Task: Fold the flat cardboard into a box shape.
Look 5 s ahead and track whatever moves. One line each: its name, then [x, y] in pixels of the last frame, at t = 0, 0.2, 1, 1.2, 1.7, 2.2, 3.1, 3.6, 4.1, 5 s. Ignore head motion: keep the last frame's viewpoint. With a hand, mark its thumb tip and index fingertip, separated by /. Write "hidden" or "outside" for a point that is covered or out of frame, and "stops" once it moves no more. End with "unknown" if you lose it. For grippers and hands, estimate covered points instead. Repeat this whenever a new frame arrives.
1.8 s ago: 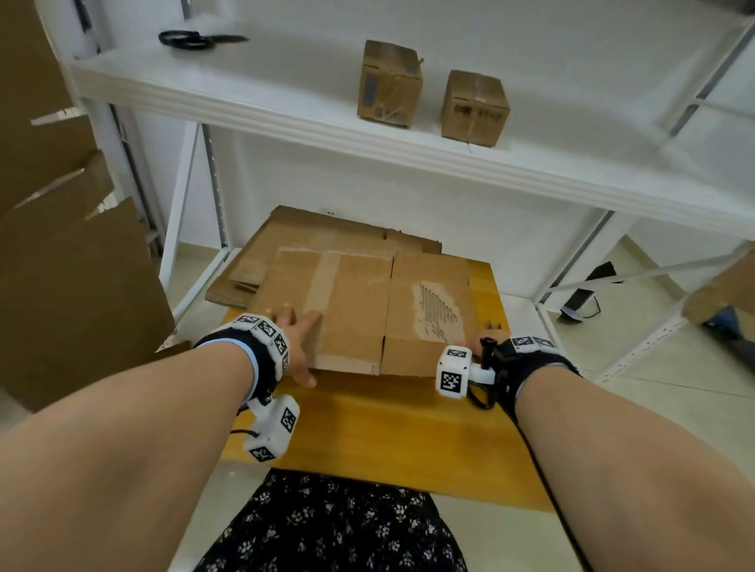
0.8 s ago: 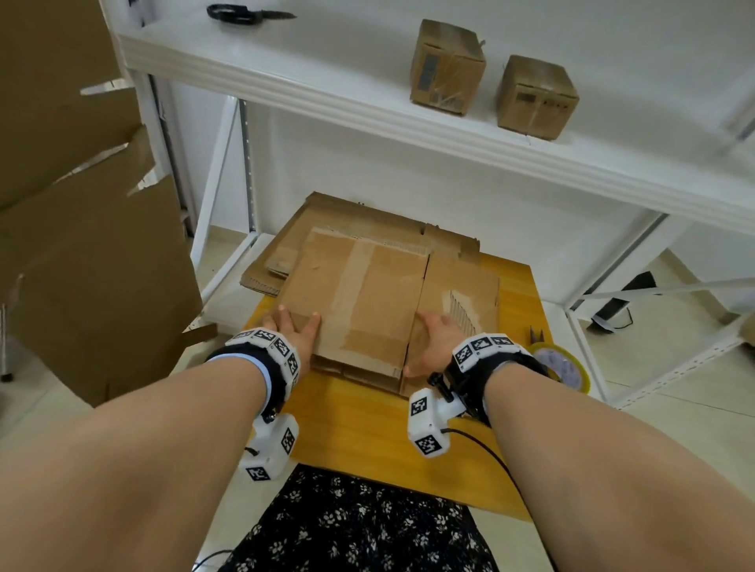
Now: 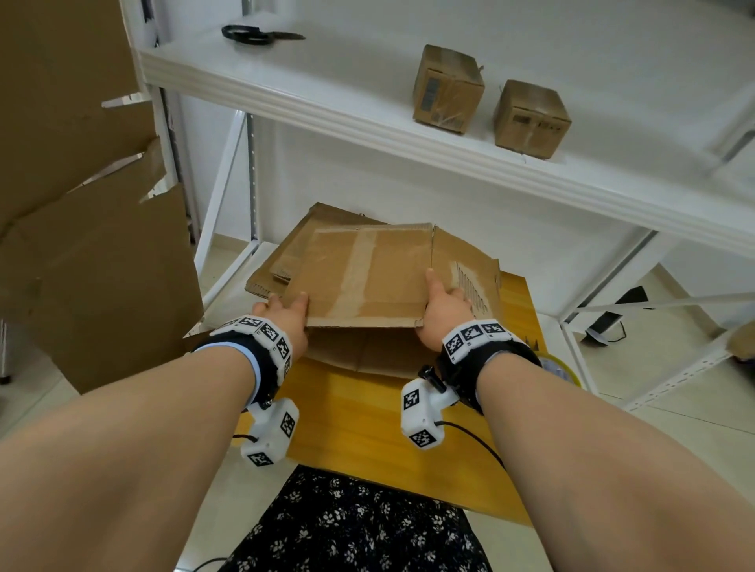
brown cardboard box: [383, 295] [386, 283] [378, 265] [377, 268] [380, 247] [405, 240] [451, 189] [449, 312] [447, 335] [439, 337]
left hand: [303, 333]/[303, 294] [311, 311]/[310, 285] [315, 295]/[309, 296] [310, 297]/[307, 296] [320, 273]/[313, 284] [342, 229]/[337, 241] [340, 192]/[343, 203] unknown
right hand: [423, 331]/[431, 271] [415, 297]/[434, 247] [370, 198]/[387, 169] [394, 171]/[392, 188] [451, 216]/[422, 178] [462, 218]/[467, 131] [580, 188]/[576, 154] [586, 246]/[575, 257] [548, 289]/[547, 281] [520, 263]/[543, 291]

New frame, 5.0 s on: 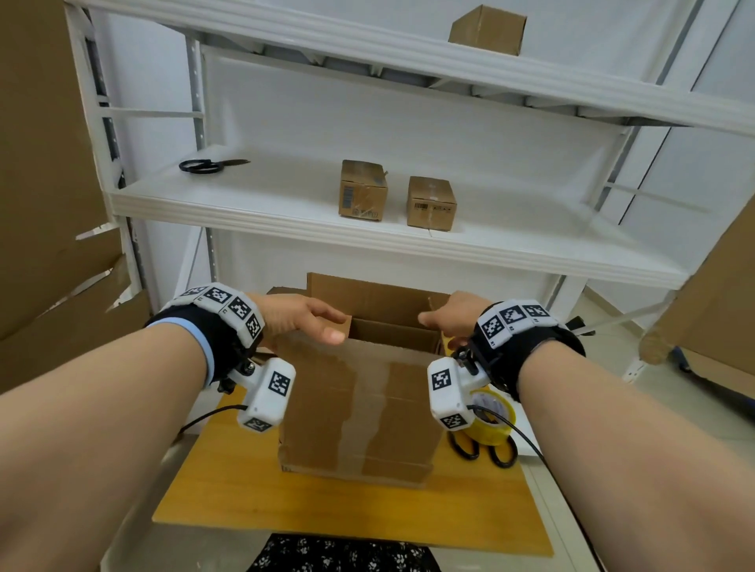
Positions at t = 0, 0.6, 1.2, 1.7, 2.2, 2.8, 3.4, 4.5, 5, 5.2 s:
brown cardboard box: [362, 383] [355, 380] [357, 382] [345, 396] [344, 399] [350, 384] [370, 357] [383, 364] [390, 366] [395, 366]
left hand: [352, 345]/[353, 327] [333, 332]/[321, 322] [313, 356]/[287, 300] [319, 353]/[297, 366] [281, 360]/[281, 401] [299, 361]/[315, 380] [336, 302]/[330, 314] [311, 394]/[307, 405] [328, 327]/[335, 375] [355, 332]/[353, 360]
right hand: [420, 316]/[441, 334] [409, 290]/[419, 340] [414, 306]/[416, 282] [351, 368]/[371, 343] [344, 392]/[347, 328] [351, 372]/[358, 322] [394, 292]/[409, 299] [432, 323]/[452, 343] [429, 324]/[450, 347] [423, 324]/[442, 343]

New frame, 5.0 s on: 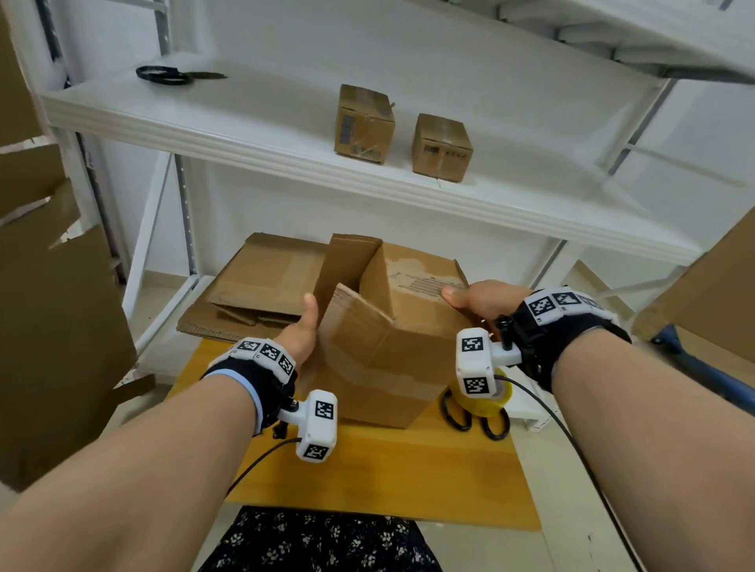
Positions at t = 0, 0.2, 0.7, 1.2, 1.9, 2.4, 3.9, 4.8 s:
brown cardboard box: [387, 333] [394, 332] [404, 335] [416, 337] [341, 351] [323, 365] [363, 367] [370, 367]
yellow tape roll: [485, 396] [485, 396] [485, 396] [485, 396] [485, 396] hidden hidden [473, 376]
left hand: [319, 284]/[323, 337] [350, 293]/[344, 323] [368, 320]/[368, 293] [385, 302]/[390, 295] [288, 314]/[291, 339] [288, 345]/[263, 314] [348, 359]/[345, 301] [388, 376]/[383, 336]
right hand: [437, 288]/[456, 315] [429, 287]/[447, 310] [440, 286]/[455, 311] [441, 278]/[456, 307] [372, 313]/[357, 297] [370, 346]/[349, 325] [379, 359]/[399, 319] [479, 389]/[485, 385]

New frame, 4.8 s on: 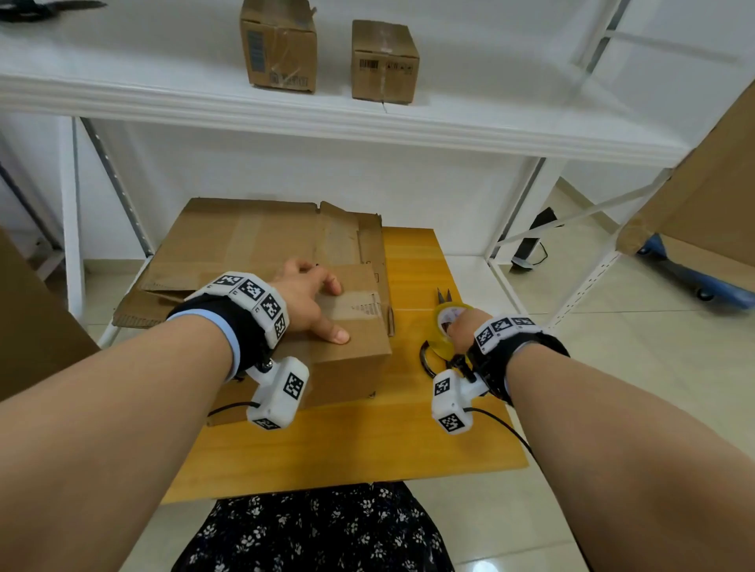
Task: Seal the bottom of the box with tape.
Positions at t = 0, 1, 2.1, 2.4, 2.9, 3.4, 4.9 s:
brown cardboard box: [319, 340] [319, 337] [292, 337] [287, 342] stops
yellow tape roll: [448, 323] [443, 300] [273, 239] [273, 238] [248, 248] [257, 258] [295, 250]
left hand: [346, 344]/[337, 300] [344, 341]/[336, 296] [294, 306]/[273, 265] [293, 274]/[286, 252] [286, 242]/[282, 251] [277, 219]/[296, 200] [225, 230]/[232, 231]
right hand: [456, 337]/[462, 330] [459, 299]/[456, 286] [308, 254]/[308, 236] [310, 257]/[310, 238] [255, 279]/[299, 243] [286, 280]/[302, 248] [322, 255]/[327, 255]

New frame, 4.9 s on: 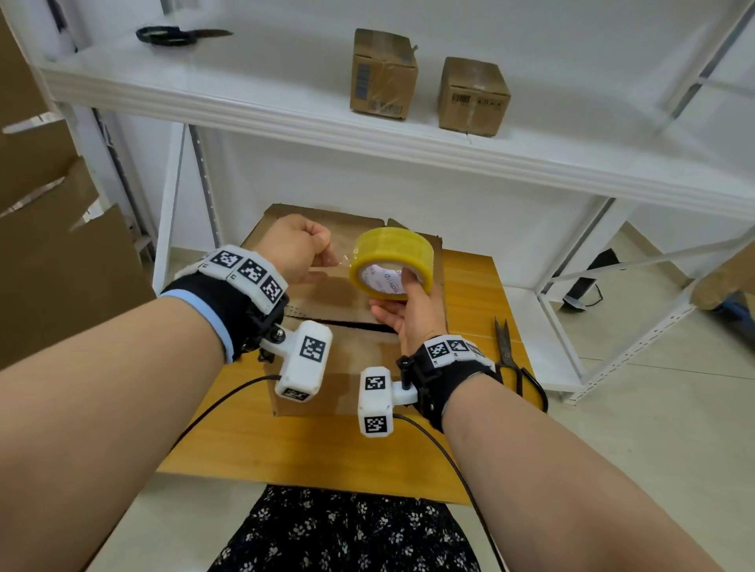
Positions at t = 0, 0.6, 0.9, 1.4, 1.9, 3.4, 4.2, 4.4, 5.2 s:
yellow tape roll: [392, 263] [368, 269] [341, 256] [324, 266] [311, 268] [315, 281] stops
left hand: [322, 236]/[330, 239] [299, 278]/[304, 283] [292, 277]/[298, 278] [261, 282]/[263, 284] [223, 294]/[225, 294] [277, 343]/[272, 342] [301, 344]/[299, 269] [306, 358]/[308, 281] [310, 344]/[303, 288]
right hand: [400, 270]/[403, 270] [377, 266]/[381, 276] [347, 252]/[347, 264] [336, 273]/[333, 263] [319, 264]/[323, 265] [313, 269]/[333, 261] [331, 274]/[343, 268] [327, 272]/[338, 266] [321, 284]/[335, 269]

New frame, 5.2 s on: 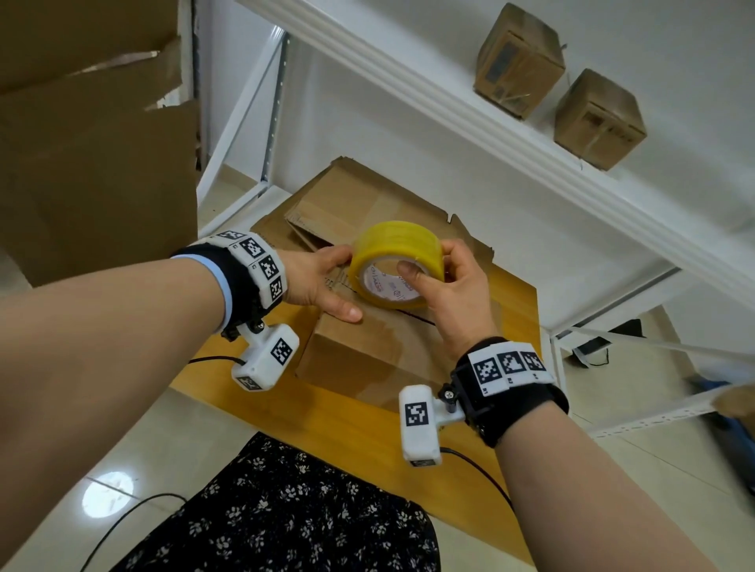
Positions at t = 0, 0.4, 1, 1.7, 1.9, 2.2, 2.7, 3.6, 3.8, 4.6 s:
brown cardboard box: [389, 340] [400, 350] [405, 351] [413, 352] [414, 352] [411, 352] [413, 352] [411, 352] [412, 358] [437, 360]
yellow tape roll: [396, 264] [434, 286] [460, 302] [514, 340] [512, 342] [519, 354] [498, 356] [488, 349] [489, 351] [496, 353]
left hand: [366, 320]/[366, 258] [365, 325]/[374, 263] [361, 322]/[374, 262] [366, 327]/[379, 263] [371, 326]/[381, 264] [373, 326]/[381, 266] [370, 328]/[380, 265] [391, 322]/[386, 263] [434, 370]/[408, 279] [450, 376]/[426, 280]
right hand: [400, 264]/[418, 254] [433, 281]/[451, 259] [454, 288]/[450, 244] [470, 325]/[454, 309] [464, 331]/[450, 315] [463, 345]/[448, 325] [458, 348]/[459, 333] [453, 352]/[457, 337] [459, 350]/[463, 334] [469, 348]/[460, 329]

